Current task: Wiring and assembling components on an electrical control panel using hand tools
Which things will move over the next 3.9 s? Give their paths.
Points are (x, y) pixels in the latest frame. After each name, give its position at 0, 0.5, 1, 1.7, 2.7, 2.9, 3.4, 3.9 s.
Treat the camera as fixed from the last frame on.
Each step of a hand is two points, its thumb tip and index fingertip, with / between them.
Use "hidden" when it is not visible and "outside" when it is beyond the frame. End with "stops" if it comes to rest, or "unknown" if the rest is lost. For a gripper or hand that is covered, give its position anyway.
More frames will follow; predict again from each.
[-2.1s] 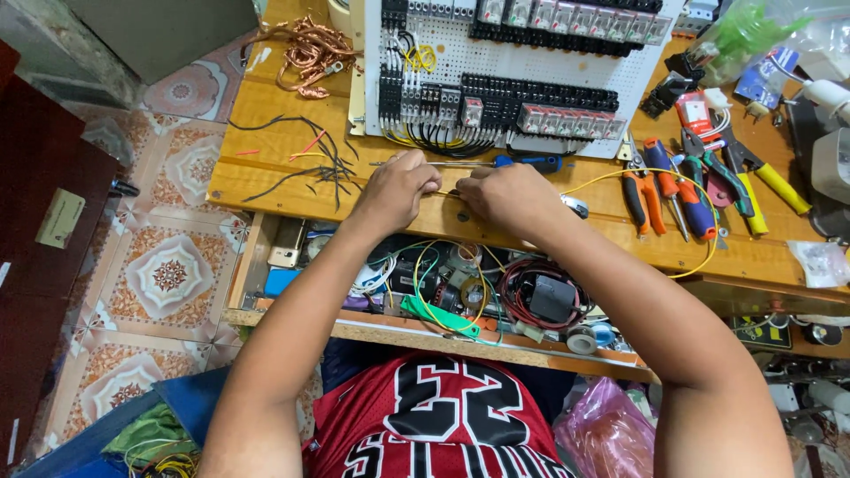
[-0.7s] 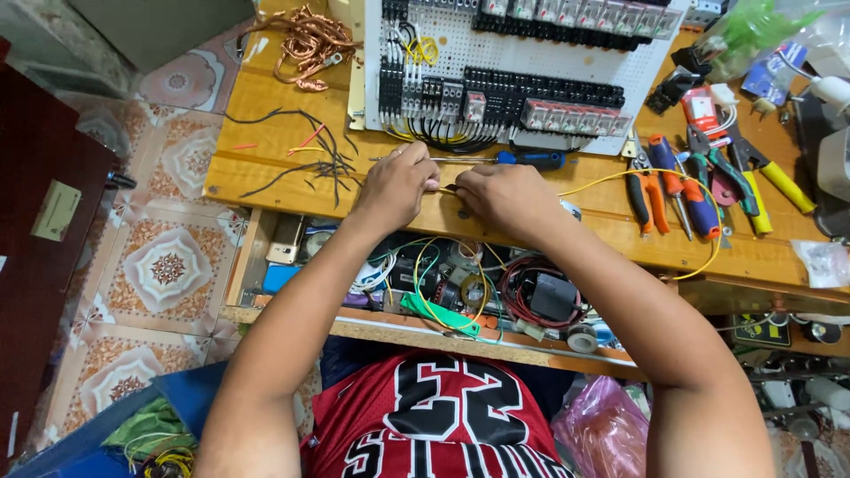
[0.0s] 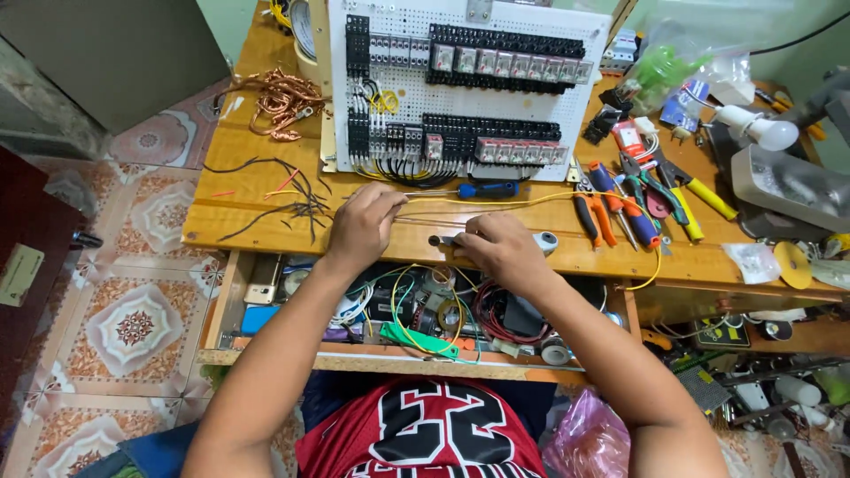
long yellow wire: (564, 195) (587, 194) (615, 196) (635, 197) (593, 205) (576, 213) (566, 217) (564, 226)
silver utility knife: (497, 242) (523, 248) stops
left hand: (398, 206)/(403, 200) (459, 218)/(484, 211) (519, 187)/(522, 189) (553, 212)/(552, 219) (447, 207)/(448, 205) (434, 217)/(444, 201) (439, 211)/(423, 184) (431, 209)/(434, 195)
right hand: (455, 246)/(460, 240) (483, 205)/(478, 192) (535, 182)/(528, 185) (584, 164)/(579, 171) (499, 201)/(501, 194) (478, 215)/(478, 212) (468, 221)/(468, 219) (466, 220)/(469, 217)

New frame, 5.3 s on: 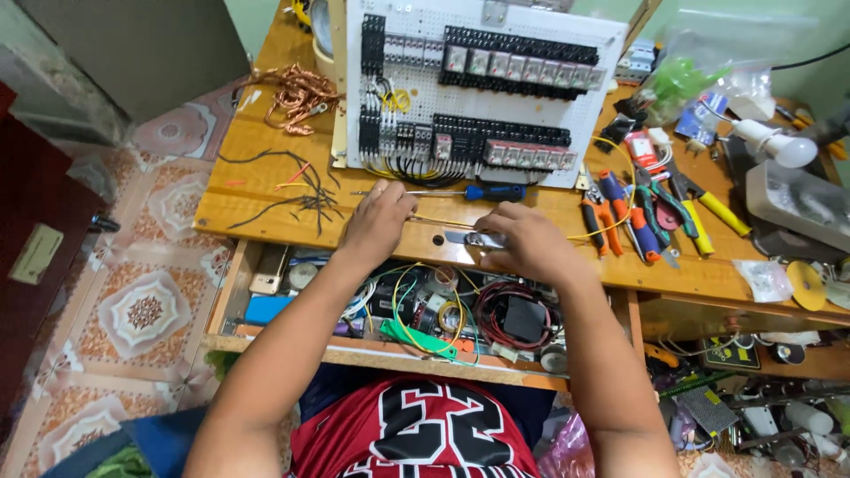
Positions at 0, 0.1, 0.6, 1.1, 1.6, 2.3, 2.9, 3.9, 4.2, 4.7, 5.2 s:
long yellow wire: (578, 238) (576, 236) (565, 234) (549, 232) (544, 232) (533, 231) (537, 232) (543, 227) (552, 230) (549, 231) (564, 228)
silver utility knife: (494, 240) (492, 238) (501, 241) (489, 245) (480, 231) (478, 227) (482, 226) (476, 223) (468, 223) (462, 221) (464, 212)
left hand: (410, 209)/(407, 214) (410, 209)/(408, 214) (415, 215)/(411, 216) (415, 215)/(412, 220) (402, 211)/(408, 216) (395, 213)/(405, 220) (392, 212)/(407, 222) (429, 217)/(426, 212) (423, 210)/(420, 210) (418, 207)/(417, 210) (413, 197)/(412, 202)
right hand: (485, 262)/(482, 232) (482, 254)/(481, 232) (460, 237)/(457, 230) (448, 240)/(444, 232) (445, 230)/(444, 221) (441, 224)/(431, 218) (439, 230)/(431, 220) (445, 225)/(440, 213) (473, 240)/(455, 201) (468, 235)/(456, 207) (488, 225)/(480, 197)

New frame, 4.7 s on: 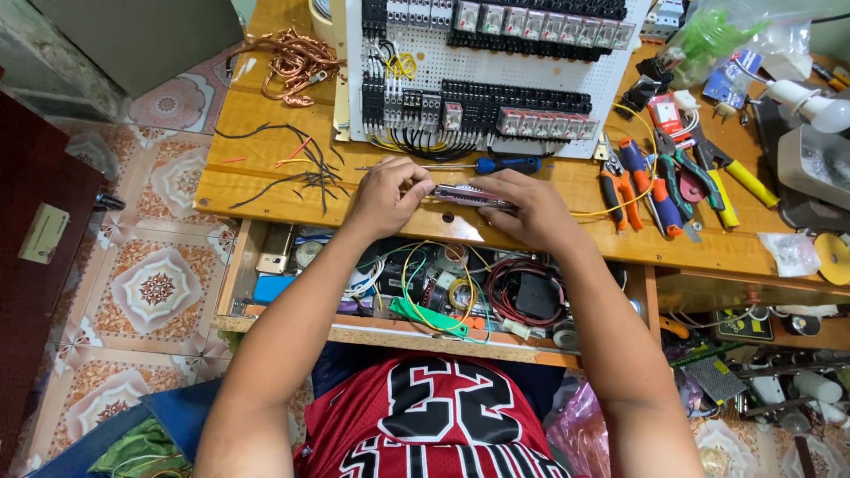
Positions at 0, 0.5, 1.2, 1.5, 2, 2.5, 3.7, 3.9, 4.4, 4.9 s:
long yellow wire: (584, 214) (606, 212) (636, 220) stops
silver utility knife: (475, 197) (478, 186) (476, 192) (475, 190) (481, 186) (469, 177) stops
orange and blue screwdriver: (640, 179) (640, 179) (640, 179) (640, 179) (640, 179) (639, 189) (838, 140) (770, 167) (552, 197) (513, 190)
right hand: (482, 211)/(469, 182) (503, 201)/(495, 171) (491, 200)/(488, 182) (493, 197)/(489, 183) (496, 192)/(496, 174) (613, 160)/(618, 157) (837, 151)/outside (755, 165)/(768, 170) (531, 185)/(518, 179) (494, 188)/(498, 183)

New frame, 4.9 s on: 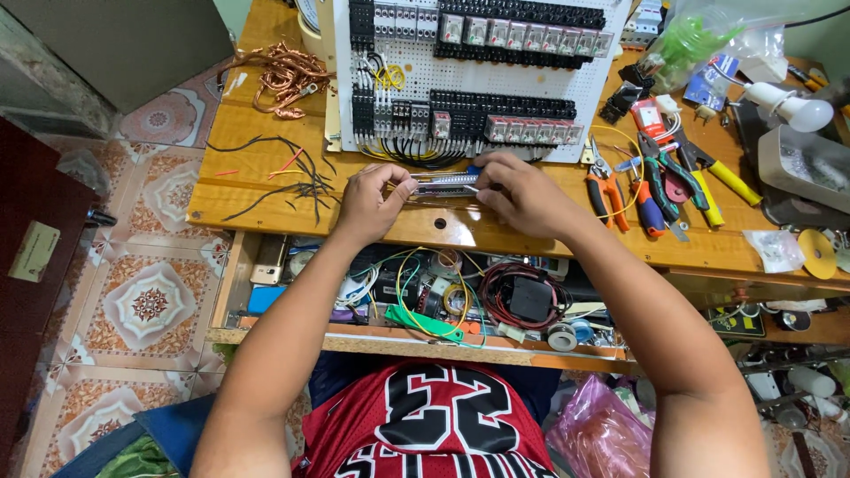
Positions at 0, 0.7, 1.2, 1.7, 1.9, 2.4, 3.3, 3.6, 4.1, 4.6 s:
right hand: (480, 194)/(484, 188) (480, 206)/(481, 206) stops

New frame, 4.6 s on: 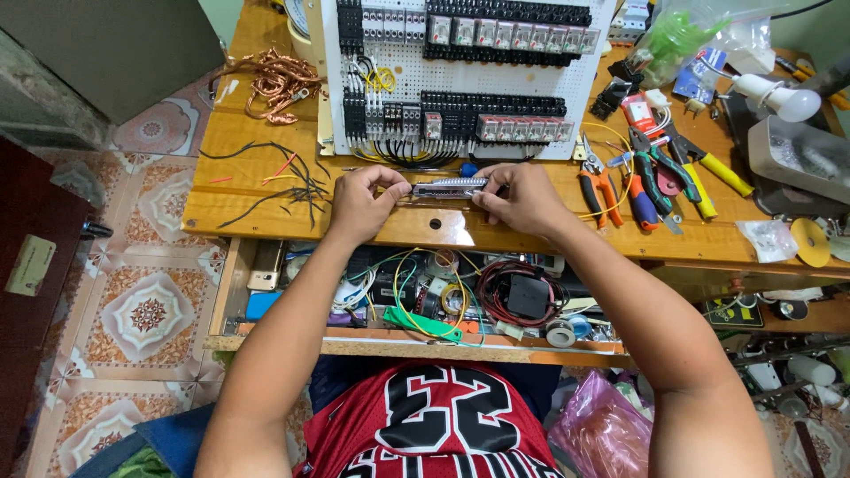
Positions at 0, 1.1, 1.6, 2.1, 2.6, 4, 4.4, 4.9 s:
orange and blue screwdriver: (491, 197) (490, 197) (496, 190) (501, 194) (500, 198) (512, 207) (621, 152) (678, 160)
left hand: (405, 189)/(405, 185) (413, 192)/(411, 188) (412, 191)/(410, 190) (409, 189)/(409, 186) (413, 192)/(411, 183) (434, 220)/(428, 195) (424, 211)/(420, 194) (424, 209)/(417, 191)
right hand: (478, 202)/(481, 208) (475, 195)/(478, 201) (481, 199)/(482, 191) (484, 205)/(479, 178) (482, 207)/(477, 182) (489, 212)/(487, 188) (579, 142)/(588, 119) (663, 111)/(667, 134)

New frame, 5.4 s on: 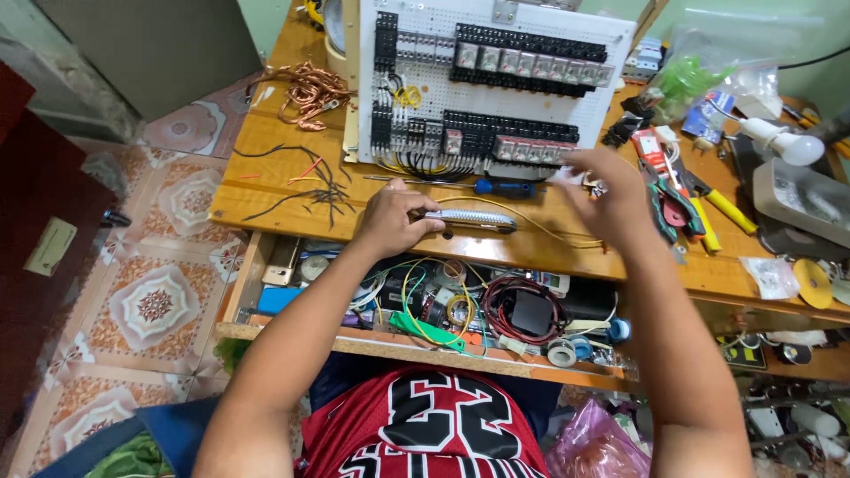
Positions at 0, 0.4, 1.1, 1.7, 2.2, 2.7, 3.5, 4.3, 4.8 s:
long yellow wire: (558, 238) (558, 238) (568, 247) (566, 252) (566, 250) (580, 249) (585, 249) (599, 246) (599, 245)
silver utility knife: (470, 219) (455, 223) (480, 227) (479, 238) (469, 223) (469, 219) stops
left hand: (440, 227)/(439, 212) (443, 231)/(439, 213) (414, 203)/(428, 187) (408, 211)/(411, 204) (413, 210)/(409, 211) stops
right hand: (555, 182)/(557, 155) (448, 234)/(447, 211) (466, 231)/(463, 216) (463, 237)/(462, 224) (451, 229)/(442, 213) (444, 225)/(438, 210) stops

